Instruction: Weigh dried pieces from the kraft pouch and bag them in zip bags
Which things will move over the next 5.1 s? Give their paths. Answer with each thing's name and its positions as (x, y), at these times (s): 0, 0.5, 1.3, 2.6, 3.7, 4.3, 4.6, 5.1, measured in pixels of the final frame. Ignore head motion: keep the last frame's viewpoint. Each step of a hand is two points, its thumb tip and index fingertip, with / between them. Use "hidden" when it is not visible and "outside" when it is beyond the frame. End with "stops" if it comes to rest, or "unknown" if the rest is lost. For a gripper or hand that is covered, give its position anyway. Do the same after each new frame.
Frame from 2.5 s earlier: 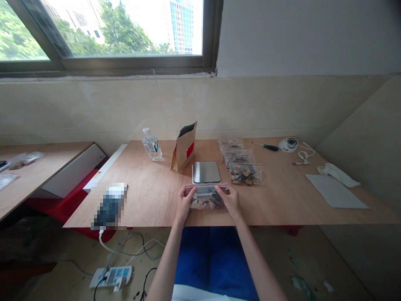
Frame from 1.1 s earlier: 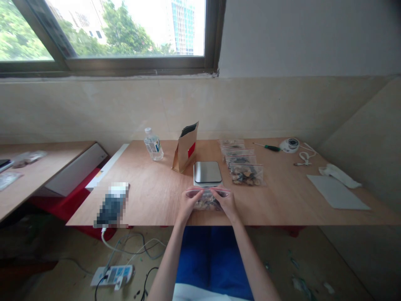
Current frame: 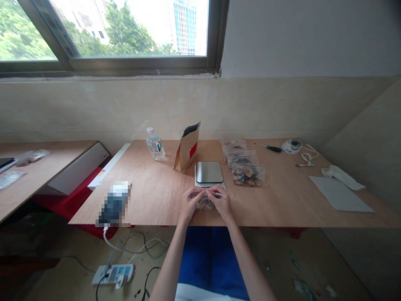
clear zip bag with red seal: (206, 199) (206, 198) (245, 189) (249, 181) (249, 183) (249, 181) (248, 181) (245, 179)
kraft pouch with red label: (188, 149) (188, 149) (188, 149) (188, 149) hidden (180, 164) stops
left hand: (204, 192)/(205, 192) (201, 191)/(203, 192) (190, 185)/(200, 193) (189, 185)/(197, 191) unknown
right hand: (208, 191)/(207, 193) (212, 189)/(207, 192) (264, 174)/(254, 182) (248, 179)/(250, 172) (248, 179)/(250, 172) (248, 179)/(246, 171) (247, 178)/(247, 177) (251, 176)/(251, 180)

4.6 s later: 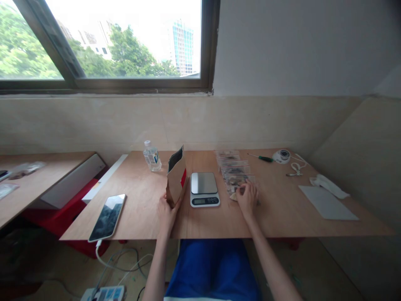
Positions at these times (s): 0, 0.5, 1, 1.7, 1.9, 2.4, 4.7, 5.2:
clear zip bag with red seal: (242, 192) (239, 190) (229, 201) (186, 193) (188, 196) (195, 199) (194, 192) (194, 192)
left hand: (179, 200)/(169, 194) (178, 203)/(169, 197) (176, 209)/(165, 204) (187, 198)/(187, 202) (188, 194)/(188, 203) (195, 190)/(199, 199) (187, 191)/(191, 188) unknown
right hand: (241, 189)/(241, 188) (244, 188)/(245, 191) (229, 186)/(231, 195) (187, 189)/(185, 191) (188, 190)/(187, 192) (196, 193)/(195, 195) (191, 187)/(190, 180) (186, 190)/(186, 184)

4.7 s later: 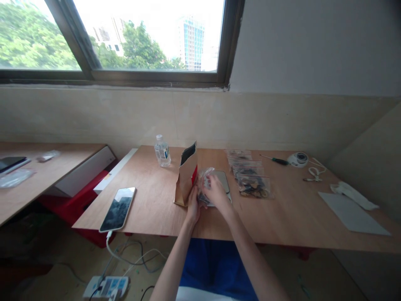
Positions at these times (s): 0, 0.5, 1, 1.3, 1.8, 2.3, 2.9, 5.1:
handful of dried pieces: hidden hidden (214, 181) (220, 179) (198, 156) (207, 163) hidden hidden
right hand: (203, 184)/(202, 177) (197, 187)/(198, 180) (209, 182)/(209, 182) (220, 173)/(220, 175) (195, 155)/(194, 152) (204, 167)/(201, 166) (209, 174)/(199, 178) (200, 200)/(193, 189)

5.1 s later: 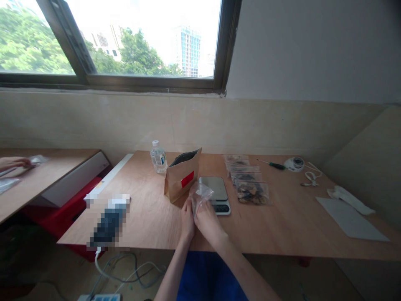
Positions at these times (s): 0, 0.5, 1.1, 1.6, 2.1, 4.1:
handful of dark dried pieces: hidden hidden (201, 202) (206, 185) (210, 165) hidden
right hand: (198, 209)/(190, 197) (197, 213)/(193, 202) (198, 205)/(191, 202) (205, 187)/(202, 185) (209, 165)/(206, 162) unknown

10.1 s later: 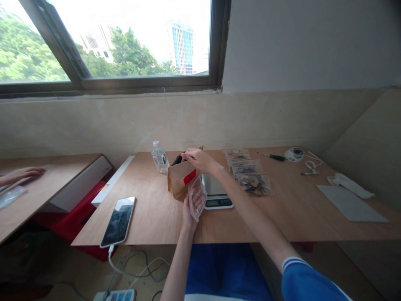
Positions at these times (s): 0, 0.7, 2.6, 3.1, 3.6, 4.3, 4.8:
clear zip bag with red seal: (197, 197) (211, 200) (187, 214) stops
small plastic water bottle: (160, 157) (160, 157) hidden hidden (151, 151) stops
clear zip bag with red seal: (254, 185) (254, 185) (254, 185) (253, 185) (252, 188) (225, 204) (227, 209)
left hand: (189, 194)/(194, 189) (199, 194)/(204, 195) unknown
right hand: (182, 155)/(183, 162) (211, 192)/(211, 187) (240, 208)/(237, 208) (251, 182)/(246, 178) (256, 182)/(256, 184) (222, 197)/(218, 198) (222, 202)/(222, 205)

